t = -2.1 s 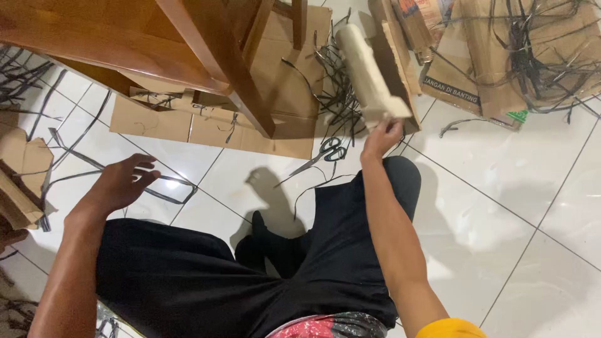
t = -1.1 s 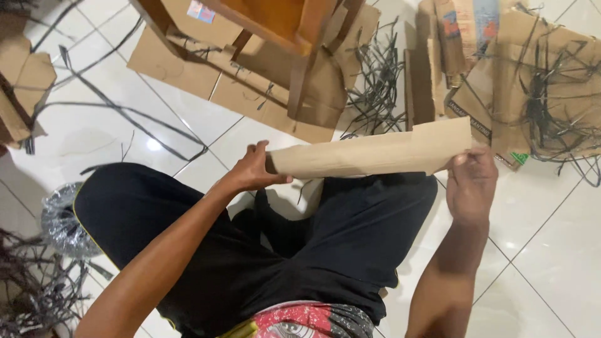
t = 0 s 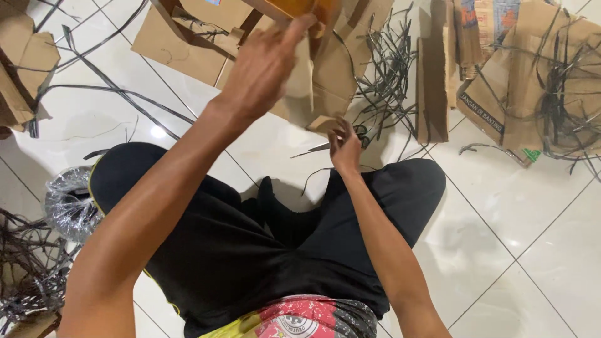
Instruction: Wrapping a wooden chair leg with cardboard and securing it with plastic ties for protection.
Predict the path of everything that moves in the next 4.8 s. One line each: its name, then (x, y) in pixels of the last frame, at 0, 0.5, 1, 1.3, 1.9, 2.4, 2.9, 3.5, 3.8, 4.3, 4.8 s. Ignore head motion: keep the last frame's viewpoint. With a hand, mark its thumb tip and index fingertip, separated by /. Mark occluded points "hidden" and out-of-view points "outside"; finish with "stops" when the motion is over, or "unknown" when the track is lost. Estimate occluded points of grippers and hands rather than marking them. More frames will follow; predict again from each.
curled brown cardboard strip: (302, 84) (321, 83) (304, 77) (306, 74) (306, 79) (309, 76) (310, 74) (309, 81) (311, 79) (310, 73) (308, 78)
left hand: (283, 44)/(310, 22) (306, 85)/(335, 51) (282, 59)/(281, 29) (299, 75)/(282, 40) (291, 61)/(283, 53) (289, 68)/(289, 45) (309, 83)/(289, 59) (311, 80)/(293, 69) (316, 84)/(297, 68) (320, 88)/(314, 72) (329, 92)/(324, 62)
right hand: (331, 135)/(336, 117) (311, 100)/(325, 81) (314, 77)/(317, 74) (320, 71)/(321, 71) (300, 81)/(321, 66) (303, 84)/(324, 54) (322, 85)/(329, 72) (328, 72)/(329, 67) (300, 94)/(323, 66) (301, 86)/(305, 54) (292, 99)/(296, 73)

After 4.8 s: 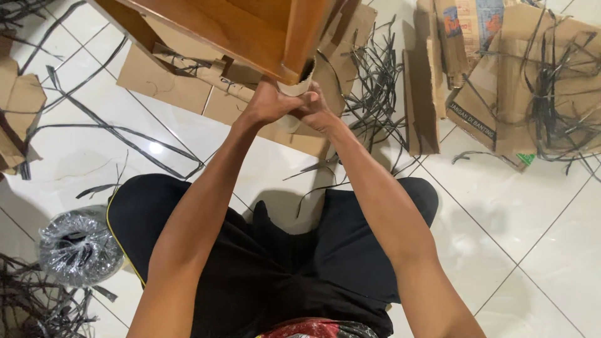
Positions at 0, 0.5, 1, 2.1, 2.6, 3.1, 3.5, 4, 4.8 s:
curled brown cardboard strip: (294, 90) (288, 87) (289, 97) (290, 97) (292, 94) (287, 96) (286, 99) (290, 99) (293, 113)
black plastic tie: hidden hidden hidden hidden hidden (357, 147) (424, 122) (393, 131) (359, 71)
left hand: (315, 102)/(309, 73) (305, 92)/(298, 72) (308, 111)/(296, 81) (307, 96)/(297, 79) (310, 102)/(299, 85) (305, 105)/(294, 88) (311, 86)/(294, 83) (303, 102)/(294, 85) (309, 121)/(302, 100)
right hand: (281, 111)/(282, 85) (284, 107)/(300, 78) (275, 99)/(299, 77) (334, 158)/(334, 156) (349, 137)/(357, 139) (356, 143)/(356, 142) (420, 108)/(418, 110) (392, 127)/(404, 116) (357, 84)/(353, 83)

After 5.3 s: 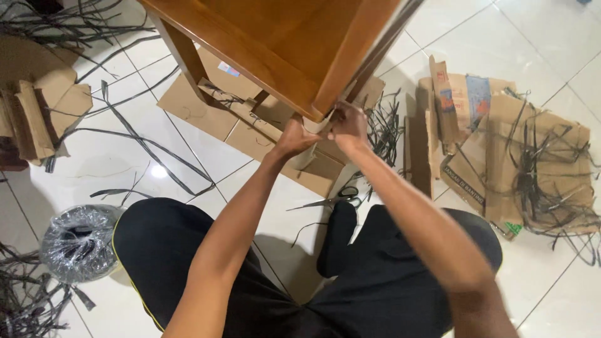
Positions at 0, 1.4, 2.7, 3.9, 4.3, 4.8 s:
curled brown cardboard strip: (312, 136) (306, 134) (313, 125) (308, 121) (309, 119) (312, 124)
black plastic tie: (331, 122) (309, 121) (277, 136) (293, 138) (301, 149) (316, 134)
left hand: (320, 137)/(312, 123) (294, 115)/(298, 119) (299, 118)/(295, 122) (308, 136)/(305, 138) (317, 146)/(313, 144) (305, 131)/(300, 128)
right hand: (333, 113)/(328, 119) (305, 127)/(311, 109) (300, 118)/(314, 110) (307, 129)/(308, 125) (306, 151)/(298, 133) (309, 132)/(310, 131)

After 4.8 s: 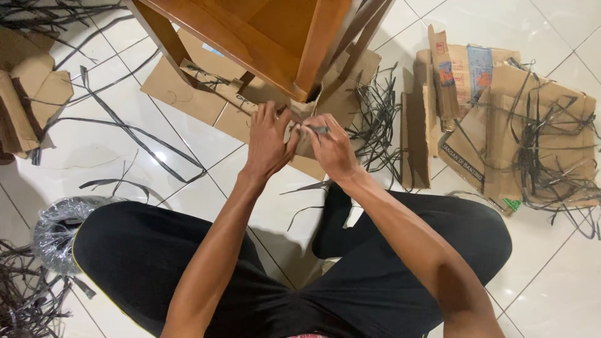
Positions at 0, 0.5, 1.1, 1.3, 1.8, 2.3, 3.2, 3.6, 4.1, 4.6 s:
black plastic tie: (310, 129) (308, 143) (308, 119) (304, 115) (305, 119) (302, 121) (307, 127) (311, 131) stops
left hand: (298, 127)/(293, 123) (302, 126)/(301, 135) (279, 122)/(286, 122) (274, 112)/(276, 116) (274, 116)/(276, 118) (274, 119)/(276, 122) (309, 134)/(311, 133) (300, 126)/(303, 121) (308, 125)/(304, 126) (309, 127)/(305, 125)
right hand: (303, 127)/(303, 127) (304, 131)/(303, 136) (335, 117)/(323, 119) (343, 106)/(331, 112) (338, 107)/(326, 118) (314, 120)/(313, 125) (301, 131)/(296, 134) (304, 130)/(300, 128) (312, 121)/(318, 123) (308, 126)/(311, 130)

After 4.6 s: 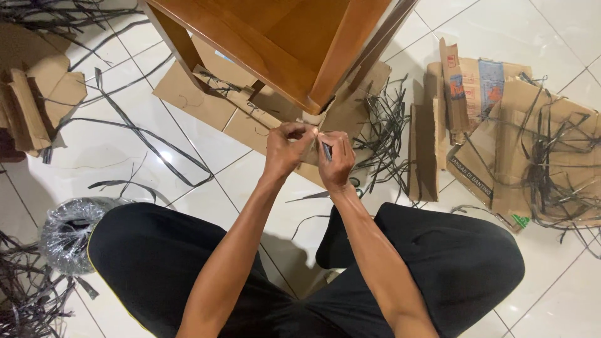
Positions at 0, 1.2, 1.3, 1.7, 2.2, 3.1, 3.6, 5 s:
black plastic tie: (319, 139) (312, 129) (312, 131) (314, 123) stops
black plastic tie: hidden hidden hidden hidden (367, 186) (374, 197) (363, 182) (304, 163)
left hand: (317, 134)/(312, 132) (297, 127)/(300, 130) (295, 128)/(300, 130) (287, 147)/(286, 149) (286, 161)/(284, 160) (288, 163)/(286, 161) (288, 157)/(284, 158) (297, 143)/(298, 154)
right hand: (316, 134)/(319, 138) (326, 126)/(325, 136) (323, 134)/(326, 135) (383, 182)/(382, 183) (369, 194)/(370, 190) (367, 203)/(373, 202) (374, 163)/(370, 163) (315, 146)/(314, 150)

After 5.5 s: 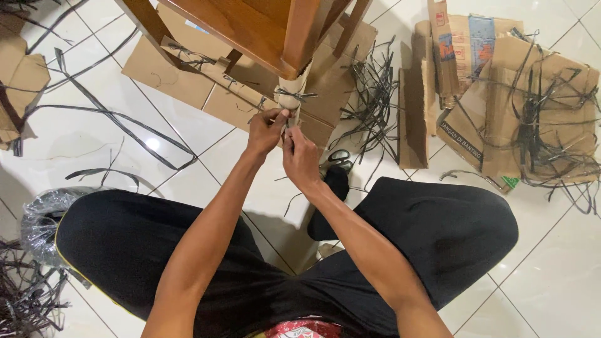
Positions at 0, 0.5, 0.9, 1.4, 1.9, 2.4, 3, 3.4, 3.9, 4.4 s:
right hand: (287, 138)/(285, 137) (293, 127)/(291, 131) (288, 126)/(286, 132) (304, 108)/(299, 111) (292, 122)/(286, 125) (294, 123)/(297, 122) (296, 122)/(299, 127) (298, 119)/(298, 120) (297, 123)/(302, 124) (297, 122)/(297, 122)

